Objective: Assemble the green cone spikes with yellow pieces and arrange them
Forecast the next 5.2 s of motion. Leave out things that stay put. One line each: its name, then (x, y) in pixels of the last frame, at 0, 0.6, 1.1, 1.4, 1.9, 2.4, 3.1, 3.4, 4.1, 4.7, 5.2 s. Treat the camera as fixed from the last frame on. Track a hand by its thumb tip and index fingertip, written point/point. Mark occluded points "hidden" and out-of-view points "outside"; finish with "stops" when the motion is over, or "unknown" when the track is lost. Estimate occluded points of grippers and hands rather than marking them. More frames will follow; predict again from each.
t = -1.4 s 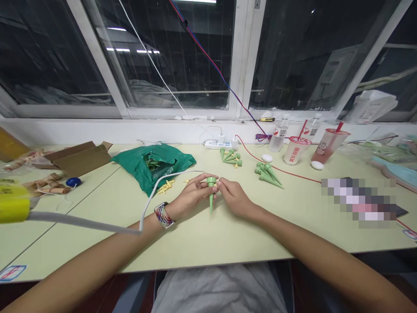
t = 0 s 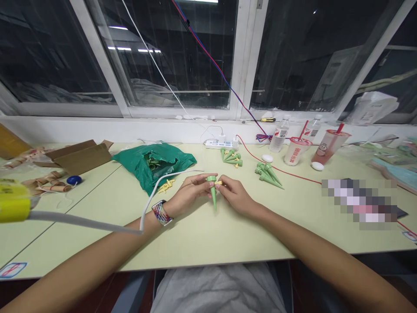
green cone spike with yellow fitting: (213, 190) (213, 192) (213, 191) (212, 192) (208, 190) (227, 173) (233, 167) stops
left hand: (215, 184)/(219, 174) (214, 185)/(219, 175) (215, 185)/(219, 175) (216, 186)/(222, 175) (216, 185)/(220, 174) (210, 183)/(209, 165) (212, 186)/(216, 174) (211, 188)/(215, 174) (212, 188)/(217, 175) stops
right hand: (217, 185)/(221, 191) (216, 185)/(222, 193) (215, 185)/(222, 193) (220, 180)/(226, 192) (216, 185)/(220, 188) (234, 173)/(235, 177) (236, 173)/(239, 170) stops

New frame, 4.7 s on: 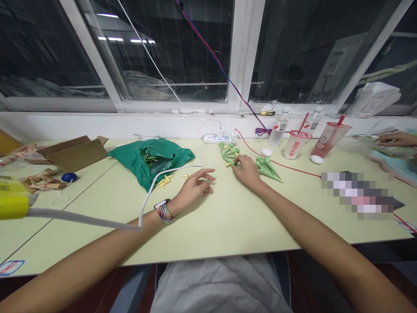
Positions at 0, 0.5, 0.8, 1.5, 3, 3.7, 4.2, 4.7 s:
green cone spike: hidden hidden hidden hidden (220, 189) (213, 177) (215, 181) (189, 158)
left hand: (211, 183)/(216, 172) (211, 183)/(216, 173) (211, 183)/(216, 173) (211, 183)/(216, 174) (219, 182)/(220, 178) (216, 179)/(208, 175) (212, 174)/(216, 169) (182, 148)/(187, 145)
right hand: (236, 166)/(235, 163) (234, 167)/(235, 163) (234, 167)/(236, 163) (234, 167)/(236, 163) (222, 179)/(220, 173) (212, 189)/(217, 182) (213, 185)/(213, 185) (194, 198)/(189, 195)

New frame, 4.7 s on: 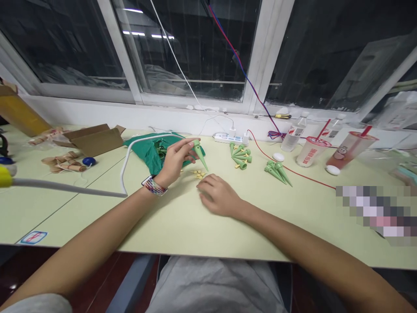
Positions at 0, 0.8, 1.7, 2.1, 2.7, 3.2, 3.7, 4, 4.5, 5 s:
green cone spike: (200, 154) (194, 152) (198, 159) (213, 175) (217, 178) (218, 177) (217, 179) (216, 180) (216, 180) (217, 174)
small yellow valve piece: hidden hidden (194, 198) (230, 166) (222, 172) (222, 171) (221, 173) (220, 174) (220, 175) (222, 171)
left hand: (195, 143)/(199, 140) (189, 142)/(196, 141) (195, 148)/(202, 147) (214, 165)/(218, 162) (218, 168)/(219, 170) (220, 174)/(223, 167) (219, 173)/(217, 171) (219, 174)/(214, 172) (219, 175)/(216, 173) (218, 171)/(219, 163)
right hand: (202, 194)/(196, 191) (181, 182)/(174, 182) (189, 204)/(181, 207) (236, 170)/(227, 164) (230, 175)/(220, 171) (232, 172)/(222, 172) (230, 176)/(220, 177) (229, 178)/(220, 178) (228, 178)/(219, 180) (227, 172)/(222, 170)

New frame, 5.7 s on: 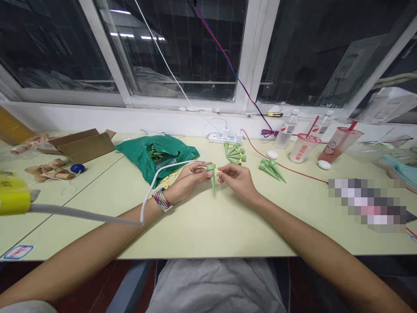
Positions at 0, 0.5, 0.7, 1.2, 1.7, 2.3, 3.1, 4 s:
green cone spike: (212, 177) (212, 179) (212, 179) (211, 178) (211, 174) (205, 170) (197, 163) (197, 163)
small yellow valve piece: (217, 172) (216, 174) (216, 175) (216, 174) (217, 170) (212, 166) (203, 159) (203, 159)
small yellow cap piece: hidden hidden hidden hidden hidden hidden (196, 187) (189, 194)
left hand: (213, 174)/(211, 166) (213, 176)/(213, 167) (214, 177)/(213, 167) (213, 174)/(214, 167) (211, 171)/(210, 163) (208, 167)/(209, 159) (199, 159)/(200, 151) (199, 160)/(200, 154)
right hand: (218, 173)/(219, 172) (216, 176)/(217, 175) (215, 176)/(218, 176) (215, 174)/(218, 174) (220, 171)/(226, 172) (221, 175)/(225, 174) (200, 187)/(196, 185) (195, 200)/(194, 198)

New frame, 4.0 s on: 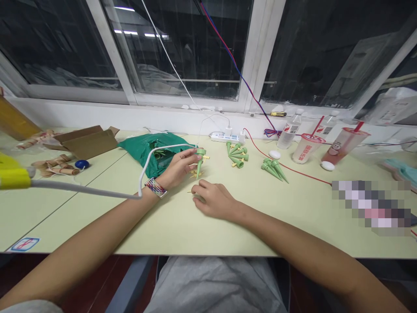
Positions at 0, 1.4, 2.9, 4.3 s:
green cone spike: (199, 162) (209, 176) (209, 181) (209, 182)
small yellow valve piece: (205, 157) (215, 171) (214, 177) (216, 178)
small yellow cap piece: (191, 192) (223, 173) (218, 177) (220, 180)
left hand: (202, 158)/(202, 152) (212, 171)/(212, 163) (214, 178)/(215, 170) (216, 179)/(217, 170)
right hand: (197, 198)/(195, 196) (222, 175)/(222, 175) (221, 180)/(218, 180) (221, 176)/(225, 188)

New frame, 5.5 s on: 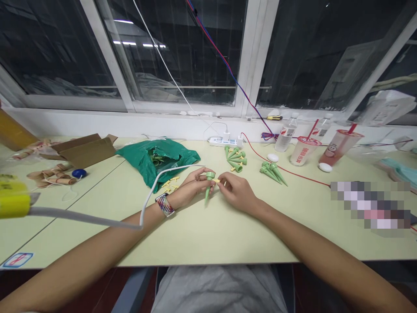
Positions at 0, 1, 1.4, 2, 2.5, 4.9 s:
left hand: (216, 183)/(216, 175) (216, 183)/(217, 175) (217, 184)/(217, 180) (219, 185)/(217, 185) (221, 185)/(218, 174) (219, 183)/(220, 173)
right hand: (221, 184)/(220, 186) (220, 181)/(222, 192) (220, 185)/(221, 188) (219, 188)/(221, 191) (222, 176)/(224, 193) (219, 175)/(223, 187)

